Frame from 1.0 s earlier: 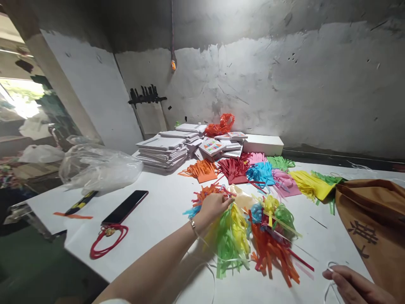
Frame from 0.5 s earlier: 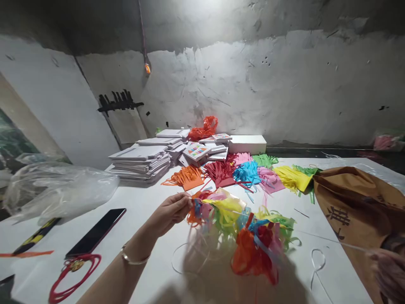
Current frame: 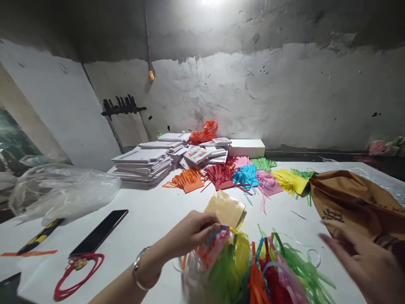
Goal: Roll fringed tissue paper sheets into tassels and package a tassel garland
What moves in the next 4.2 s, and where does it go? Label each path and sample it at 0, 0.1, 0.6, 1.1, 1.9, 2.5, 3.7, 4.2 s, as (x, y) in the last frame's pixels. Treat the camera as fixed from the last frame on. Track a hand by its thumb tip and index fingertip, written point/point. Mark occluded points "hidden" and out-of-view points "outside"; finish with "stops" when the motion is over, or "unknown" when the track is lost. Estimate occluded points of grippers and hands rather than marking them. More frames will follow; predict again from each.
multicolored tissue tassel garland on white string: (248, 269) (252, 273) (254, 271) (254, 278) (257, 279) (256, 276) (250, 285) (234, 238)
left hand: (221, 224)/(216, 237) (234, 233)/(229, 245) (239, 248)/(236, 258) (230, 239)/(227, 250) (232, 240)/(232, 251) (218, 232)/(219, 242) (224, 240)/(224, 250) (177, 191)/(176, 197)
right hand: (323, 237)/(323, 227) (287, 249)/(283, 237) (256, 251)/(246, 250) (258, 251)/(266, 269) (251, 251)/(246, 240) (273, 245)/(272, 230) (236, 247)/(234, 254) unknown

